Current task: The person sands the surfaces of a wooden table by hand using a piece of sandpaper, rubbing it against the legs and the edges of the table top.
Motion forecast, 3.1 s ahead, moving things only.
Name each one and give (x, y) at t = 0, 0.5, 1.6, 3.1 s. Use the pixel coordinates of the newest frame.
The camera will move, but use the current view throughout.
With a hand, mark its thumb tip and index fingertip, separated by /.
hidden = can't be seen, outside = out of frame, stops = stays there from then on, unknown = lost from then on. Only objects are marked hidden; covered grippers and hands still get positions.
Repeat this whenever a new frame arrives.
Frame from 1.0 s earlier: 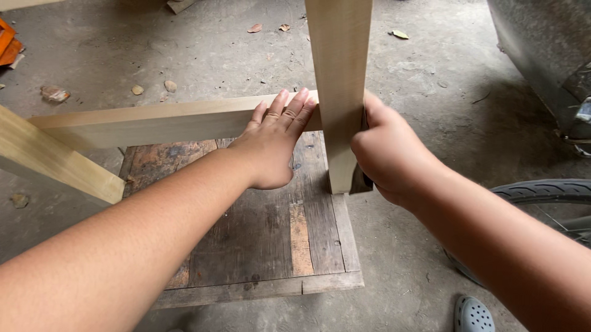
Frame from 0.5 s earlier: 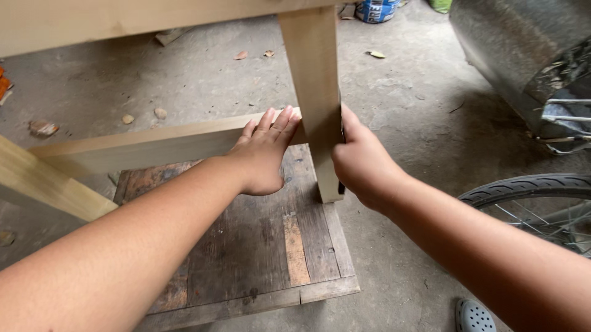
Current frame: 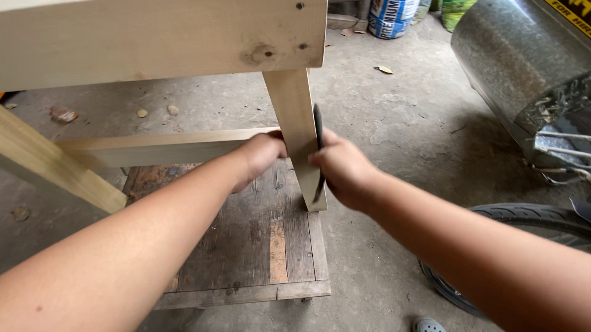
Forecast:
dark gray sandpaper sheet: (319, 148) (318, 143) (331, 161) (312, 194)
left hand: (286, 152)/(287, 159) (281, 95)/(302, 98) (292, 116)/(316, 122) (297, 140)/(306, 138)
right hand: (313, 158)/(301, 128) (320, 83)/(287, 100) (325, 147)/(308, 141) (314, 157)/(316, 95)

